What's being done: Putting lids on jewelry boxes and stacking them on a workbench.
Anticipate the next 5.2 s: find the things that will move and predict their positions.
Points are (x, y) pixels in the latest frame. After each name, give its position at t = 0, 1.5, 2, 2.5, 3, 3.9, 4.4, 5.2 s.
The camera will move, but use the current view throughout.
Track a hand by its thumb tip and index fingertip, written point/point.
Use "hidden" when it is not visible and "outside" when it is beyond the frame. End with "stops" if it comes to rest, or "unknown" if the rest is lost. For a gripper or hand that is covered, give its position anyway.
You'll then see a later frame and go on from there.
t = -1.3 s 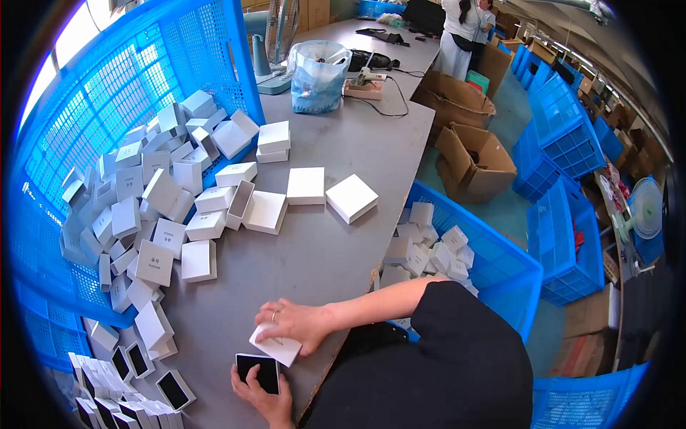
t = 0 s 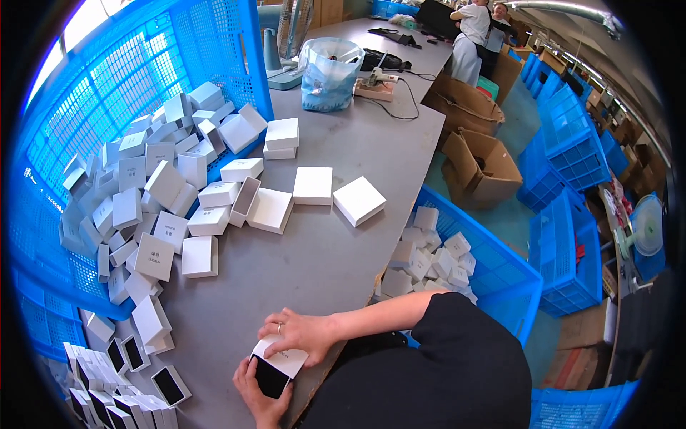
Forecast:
white box tray with black lining: (170, 385) (170, 385) (170, 385) (170, 385) (191, 373) (216, 389) (239, 404) hidden
white box lid sleeve: (151, 319) (151, 319) (151, 319) (151, 319) (151, 319) (240, 359) (248, 375) (267, 364)
left hand: (287, 386)/(253, 360) (294, 383)/(256, 356) (259, 388)/(225, 359) (247, 363)/(223, 340) (217, 379)/(196, 379) (244, 397)/(197, 391) (266, 407)/(219, 405) (257, 382)/(208, 383)
right hand: (305, 363)/(267, 355) (310, 366)/(272, 360) (303, 365)/(251, 351) (307, 372)/(257, 361) (231, 318)/(192, 310) (269, 352)/(223, 364) (275, 376)/(223, 370) (292, 366)/(242, 359)

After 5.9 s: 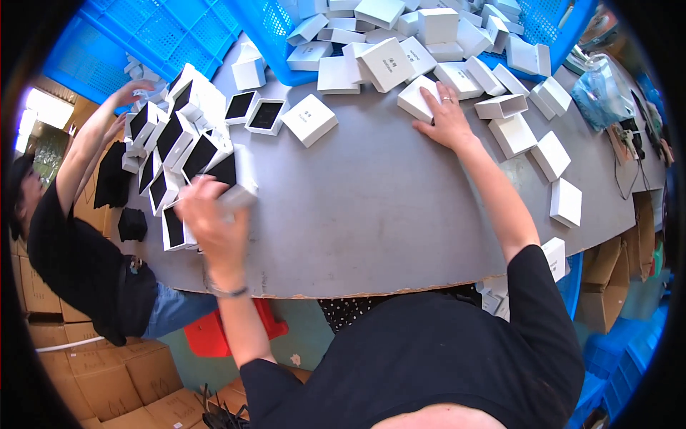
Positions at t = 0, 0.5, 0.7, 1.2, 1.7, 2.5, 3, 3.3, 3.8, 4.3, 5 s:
white box tray with black lining: (230, 177) (361, 219) (359, 226) (366, 224) hidden hidden hidden hidden hidden hidden hidden
white box lid sleeve: (420, 99) (444, 173) (435, 191) (409, 230) (386, 222) (499, 207) (499, 207) (499, 207) (499, 207) (499, 207) hidden
white box tray with black lining: (266, 116) (266, 116) (266, 116) (266, 116) (266, 116) (301, 161) (312, 196) (337, 198) (350, 218) hidden hidden
white box lid sleeve: (310, 119) (310, 119) (310, 119) (310, 119) (310, 119) (341, 132) (404, 214) (404, 211) (381, 211) (376, 221) (540, 246)
white box tray with black lining: hidden (202, 162) (202, 162) (202, 162) (202, 162) (202, 162) (202, 162) (202, 162) (202, 162) (202, 162) (237, 152)
left hand: (240, 203)/(224, 184) (359, 256)/(346, 205) (357, 253)/(353, 200) (372, 249)/(349, 205) (398, 235)/(362, 183) (322, 181)/(305, 171) (333, 227)/(303, 186) (345, 240)/(323, 205) (354, 241)/(345, 188) (387, 225)/(352, 174) (249, 177)/(237, 170)
right hand: (419, 124)/(425, 87) (464, 184)/(466, 178) (456, 218)/(447, 167) (419, 254)/(394, 204) (390, 246)/(375, 193) (341, 167)/(316, 126) (423, 250)/(391, 181) (410, 238)/(408, 175) (387, 236)/(372, 180) (384, 242)/(368, 191) (435, 159)/(442, 112)

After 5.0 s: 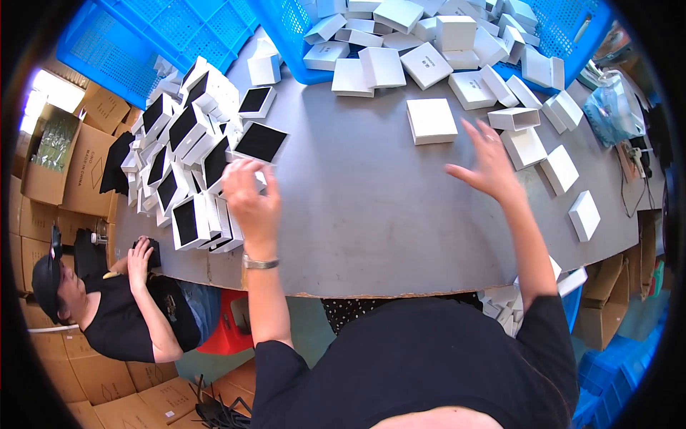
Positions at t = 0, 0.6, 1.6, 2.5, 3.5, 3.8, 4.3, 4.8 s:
white box tray with black lining: (259, 144) (339, 172) (390, 222) hidden hidden hidden hidden hidden
white box lid sleeve: (431, 120) (438, 219) (423, 221) hidden hidden hidden hidden hidden
white box tray with black lining: hidden (226, 160) (226, 160) (230, 147) (373, 218) (379, 228) (385, 237) (381, 234)
white box lid sleeve: (523, 147) (523, 147) (523, 147) (523, 147) (421, 214) (425, 219) (422, 226) (407, 230)
left hand: (268, 169)/(257, 162) (353, 193)/(323, 154) (384, 242)/(387, 194) (244, 164)/(233, 159) (372, 251)/(352, 205) (373, 254)/(352, 208) (382, 262)/(375, 210) (390, 239)/(357, 188)
right hand: (455, 170)/(466, 124) (434, 219)/(432, 192) (429, 239)/(406, 195) (518, 180)/(541, 155) (433, 242)/(408, 198) (429, 241)/(414, 194) (427, 249)/(404, 206) (410, 256)/(388, 213)

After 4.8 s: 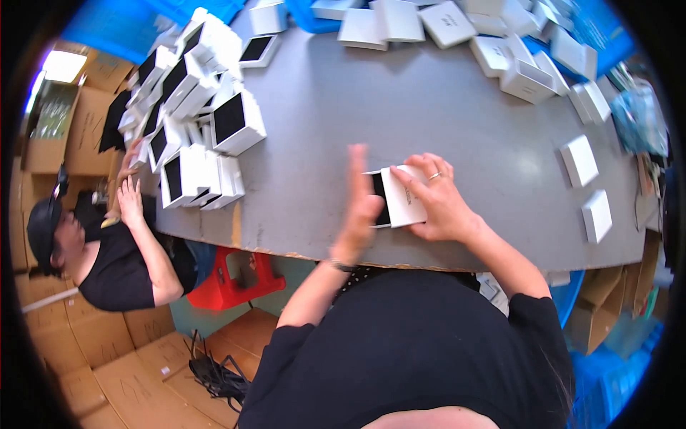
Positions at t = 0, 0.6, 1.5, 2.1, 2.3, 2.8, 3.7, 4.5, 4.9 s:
white box lid sleeve: (405, 195) (554, 228) (554, 228) (554, 228) (554, 228) (554, 228) (554, 228) hidden hidden
white box tray with black lining: (235, 119) (237, 114) (375, 180) (375, 188) (372, 200) (400, 179) hidden hidden hidden
white box lid sleeve: (527, 83) (527, 83) (443, 177) (416, 190) (405, 198) (415, 182) (535, 196) (565, 218) (567, 219)
left hand: (385, 204)/(353, 145) (250, 129)/(227, 110) (368, 203)/(364, 144) (376, 216)/(369, 159) (386, 222)/(375, 160) (365, 159)/(372, 120) (278, 115)/(250, 99) (261, 123)/(241, 107) (256, 120)/(235, 105)
right hand: (408, 223)/(386, 175) (548, 193)/(568, 155) (438, 208)/(452, 151) (421, 215)/(403, 177) (410, 221)/(390, 183) (404, 204)/(385, 155) (508, 208)/(524, 174) (536, 218)/(573, 205) (534, 215)/(572, 200)

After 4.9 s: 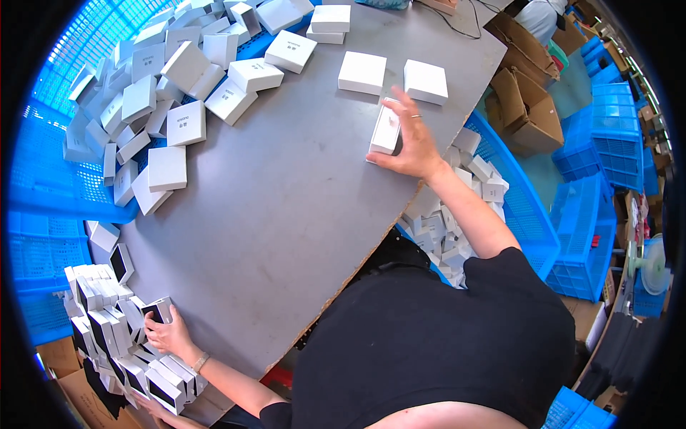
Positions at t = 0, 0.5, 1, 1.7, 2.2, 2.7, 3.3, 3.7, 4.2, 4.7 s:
white box tray with black lining: (159, 312) (201, 273) (242, 283) (268, 288) (270, 287) (269, 285) (274, 285) (275, 287) hidden hidden
white box lid sleeve: (426, 82) (421, 75) (307, 197) (276, 254) (284, 253) (287, 248) (288, 251) (292, 259) (274, 280) (401, 157)
white box tray with black lining: (163, 323) (163, 323) (163, 323) (163, 323) (163, 323) (163, 323) (163, 323) (163, 323) (163, 323) (177, 296)
left hand: (168, 310)/(148, 315) (223, 288)/(187, 279) (279, 289)/(239, 278) (290, 304)/(257, 284) (291, 307)/(256, 281) (290, 306)/(258, 277) (294, 297)/(252, 266) (297, 296)/(250, 265) (235, 295)/(222, 263) (198, 297)/(176, 294)
right hand: (369, 156)/(379, 108) (417, 96)/(422, 57) (342, 211)/(328, 170) (313, 253)/(258, 244) (320, 249)/(265, 250) (322, 249)/(275, 251) (323, 249)/(270, 250) (326, 263)/(276, 261) (315, 274)/(262, 272) (371, 100)/(370, 56)

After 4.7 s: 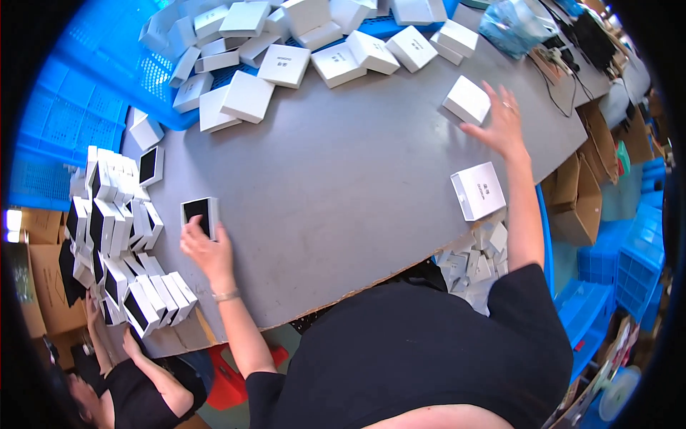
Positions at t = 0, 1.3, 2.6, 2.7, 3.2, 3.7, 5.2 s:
white box tray with black lining: (199, 218) (309, 238) hidden hidden hidden hidden hidden
white box lid sleeve: (467, 100) (331, 229) (437, 174) (462, 168) (462, 178) stops
stack of black-lined white box trays: (147, 305) (147, 305) (147, 305) (144, 309) (242, 162) (263, 157) (245, 173)
white box tray with black lining: hidden hidden hidden hidden (306, 188) (329, 201) (309, 232)
left hand: (218, 229)/(198, 216) (322, 256)/(284, 218) (162, 293)/(129, 308) (155, 308)/(130, 315) (292, 235)/(230, 207) (282, 192)/(224, 153) (327, 248)/(299, 221)
right hand: (466, 131)/(483, 92) (354, 241)/(314, 190) (447, 189)/(441, 143) (464, 180)/(465, 136) (301, 214)/(290, 141) (298, 164)/(298, 152) (443, 118)/(443, 86)

